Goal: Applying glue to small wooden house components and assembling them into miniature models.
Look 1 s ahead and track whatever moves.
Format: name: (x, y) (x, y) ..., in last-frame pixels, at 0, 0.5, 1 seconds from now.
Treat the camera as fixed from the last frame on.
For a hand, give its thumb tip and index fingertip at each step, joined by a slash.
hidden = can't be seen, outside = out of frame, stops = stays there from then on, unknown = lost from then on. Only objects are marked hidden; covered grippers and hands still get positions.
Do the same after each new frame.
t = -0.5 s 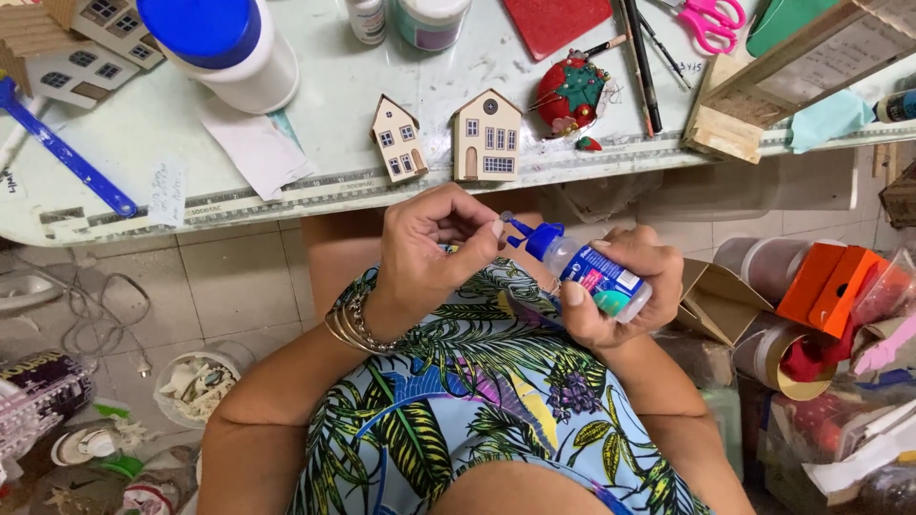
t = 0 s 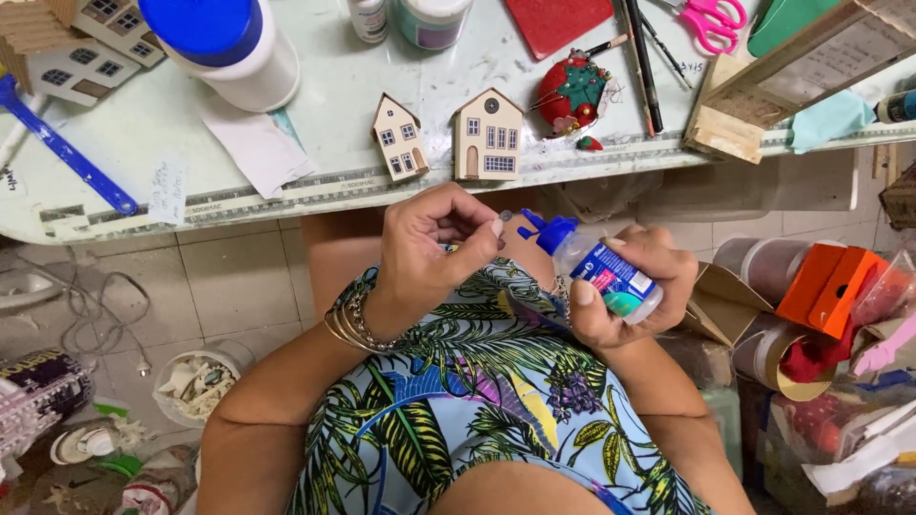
right hand: (579, 282)/(618, 251) (565, 275)/(602, 240) (567, 281)/(604, 247)

